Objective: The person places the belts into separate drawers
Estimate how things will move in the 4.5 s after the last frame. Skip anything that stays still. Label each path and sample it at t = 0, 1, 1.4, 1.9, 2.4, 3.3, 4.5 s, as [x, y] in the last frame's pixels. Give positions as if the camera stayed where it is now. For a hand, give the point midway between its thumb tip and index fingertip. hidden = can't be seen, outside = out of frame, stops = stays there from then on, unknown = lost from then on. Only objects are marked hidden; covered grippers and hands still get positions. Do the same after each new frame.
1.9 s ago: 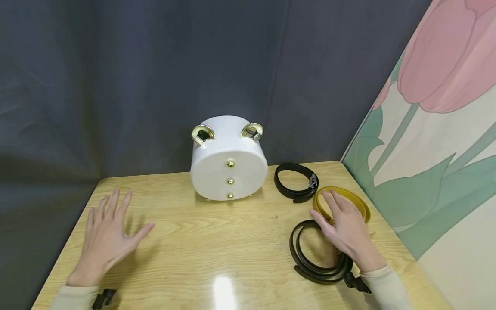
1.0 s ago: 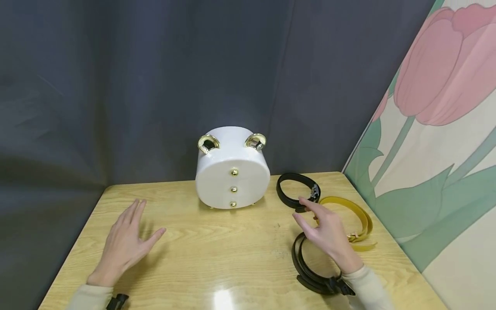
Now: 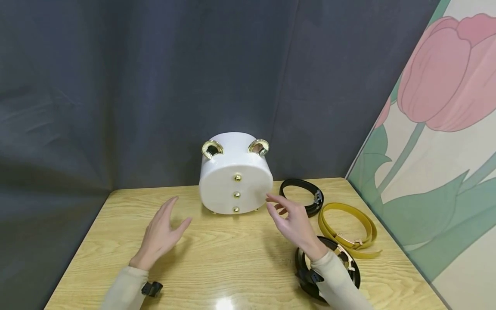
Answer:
white arched drawer with gold knob: [236, 176] [236, 176] [236, 176] [236, 176] [236, 179] [237, 185] [238, 195]
left hand: [189, 206] [204, 195] [207, 191] [210, 189] [210, 188] [210, 189] [209, 192]
right hand: [271, 200] [250, 183] [243, 180] [241, 179] [242, 185] [241, 194] [245, 207]

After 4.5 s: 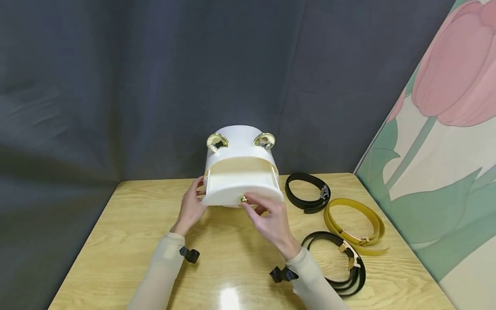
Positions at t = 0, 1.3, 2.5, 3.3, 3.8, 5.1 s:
left hand: [214, 186] [211, 174] stops
right hand: [249, 201] [254, 204] [313, 214] [325, 253] [314, 275] [312, 269]

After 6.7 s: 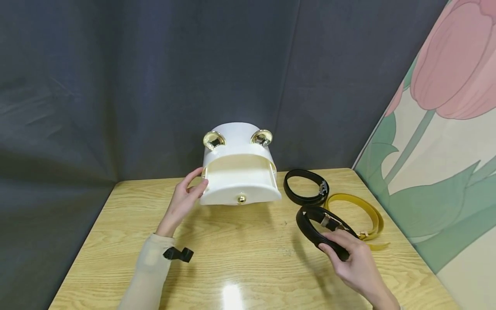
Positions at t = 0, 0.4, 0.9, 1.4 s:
black belt with gold buckle: [328, 233] [325, 223] [315, 207] [304, 198]
right hand: [325, 243] [327, 235] [320, 219] [311, 208]

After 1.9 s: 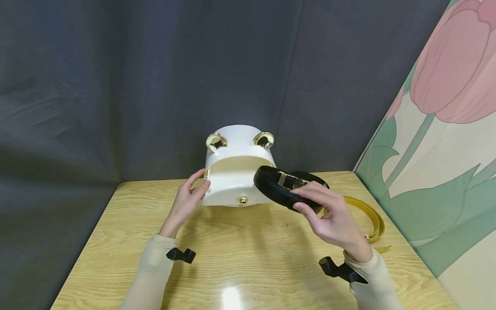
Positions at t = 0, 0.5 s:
black belt with gold buckle: [288, 190] [275, 185]
right hand: [296, 201] [281, 196]

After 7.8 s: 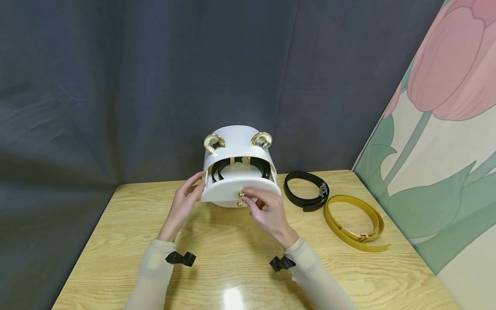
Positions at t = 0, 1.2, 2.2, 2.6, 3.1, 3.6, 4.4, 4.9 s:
white arched drawer with gold knob: [240, 187] [240, 180] [240, 178] [240, 177] [240, 176] [240, 174] stops
right hand: [247, 196] [246, 189] [245, 185] [245, 183] [245, 181] [245, 178] [244, 175] [245, 173]

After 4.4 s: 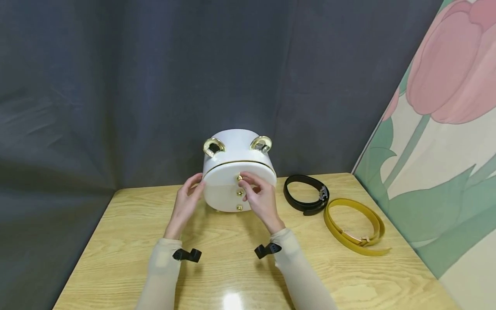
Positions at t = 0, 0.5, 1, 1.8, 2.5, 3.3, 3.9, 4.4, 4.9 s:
right hand: [244, 178] [245, 176] [245, 176] [241, 195] [244, 196] [243, 201] [244, 204] [245, 208] [245, 209]

